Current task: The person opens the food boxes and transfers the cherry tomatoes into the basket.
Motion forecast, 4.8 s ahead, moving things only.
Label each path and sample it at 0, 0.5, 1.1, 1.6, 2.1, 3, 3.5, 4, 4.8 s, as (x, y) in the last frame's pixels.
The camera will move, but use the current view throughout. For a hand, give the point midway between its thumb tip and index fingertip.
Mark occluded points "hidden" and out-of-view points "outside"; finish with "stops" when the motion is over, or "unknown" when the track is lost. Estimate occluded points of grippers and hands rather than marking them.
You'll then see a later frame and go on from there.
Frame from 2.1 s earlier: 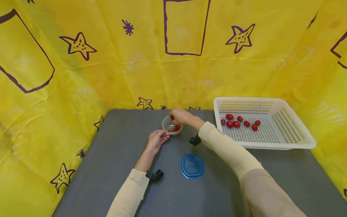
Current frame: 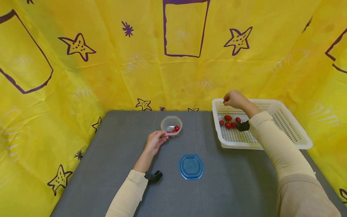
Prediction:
small red cherry tomato: (225, 101) (234, 111) (238, 120) (239, 123) (241, 126) hidden hidden hidden (242, 128)
right hand: (224, 103) (232, 113) (237, 120) (238, 123) (237, 120) (218, 107) (201, 108) (188, 111) (169, 125)

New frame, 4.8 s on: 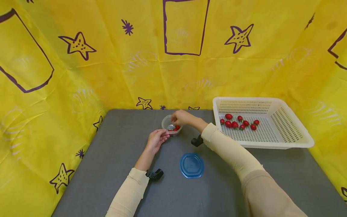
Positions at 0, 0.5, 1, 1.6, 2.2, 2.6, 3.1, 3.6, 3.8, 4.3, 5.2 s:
oval red cherry tomato: (170, 130) (169, 129) (168, 129) (168, 128) (169, 126) (170, 125) (173, 122) (178, 118) (182, 116) (194, 109) (218, 100)
right hand: (170, 124) (167, 130) (165, 131) (164, 131) (165, 129) (165, 129) (169, 125) (175, 120) (179, 118) (191, 112) (215, 102)

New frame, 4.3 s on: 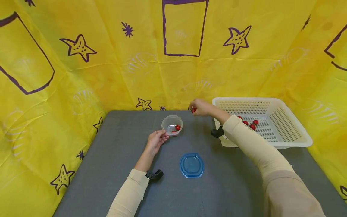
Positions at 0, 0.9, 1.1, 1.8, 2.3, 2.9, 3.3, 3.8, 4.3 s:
oval red cherry tomato: (194, 110) (217, 100) (221, 101) (219, 109) (219, 114) stops
right hand: (190, 112) (215, 103) (218, 105) (218, 111) (218, 116) (218, 111) (214, 105) (200, 104) (189, 106)

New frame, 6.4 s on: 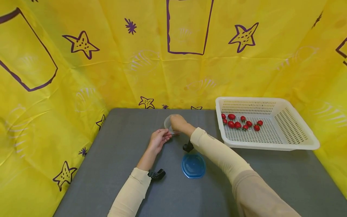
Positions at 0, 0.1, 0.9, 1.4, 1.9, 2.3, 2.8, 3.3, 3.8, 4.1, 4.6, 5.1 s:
round red cherry tomato: hidden hidden hidden (175, 119) (179, 115) (183, 111) (194, 105) (206, 102) (217, 102) (223, 102) (230, 105) (235, 111)
right hand: (171, 126) (171, 126) (171, 125) (175, 122) (177, 118) (182, 113) (193, 106) (205, 103) (216, 102) (222, 103) (229, 106) (234, 111)

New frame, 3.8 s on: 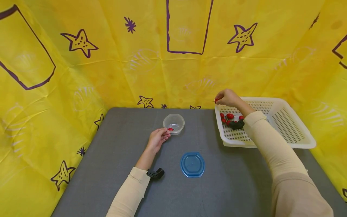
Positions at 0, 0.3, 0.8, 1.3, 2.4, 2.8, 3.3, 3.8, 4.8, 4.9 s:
round red cherry tomato: (216, 101) (222, 102) (229, 105) (234, 111) (237, 117) stops
right hand: (215, 101) (221, 102) (228, 106) (233, 111) (236, 113) (232, 108) (221, 102) (210, 101) (188, 106) (185, 107)

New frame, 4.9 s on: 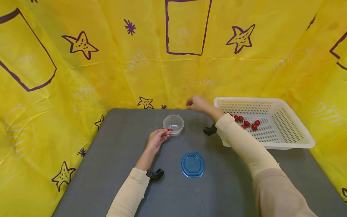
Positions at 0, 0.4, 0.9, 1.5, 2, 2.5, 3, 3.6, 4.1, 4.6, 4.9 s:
bright red cherry tomato: (170, 130) (170, 130) (170, 130) (170, 130) (169, 128) (169, 127) (169, 125) (173, 117) (184, 107) (194, 95) (202, 90)
right hand: (185, 108) (177, 114) (170, 123) (168, 130) (167, 130) (166, 131) (166, 126) (171, 119) (181, 108) (192, 96) (201, 90)

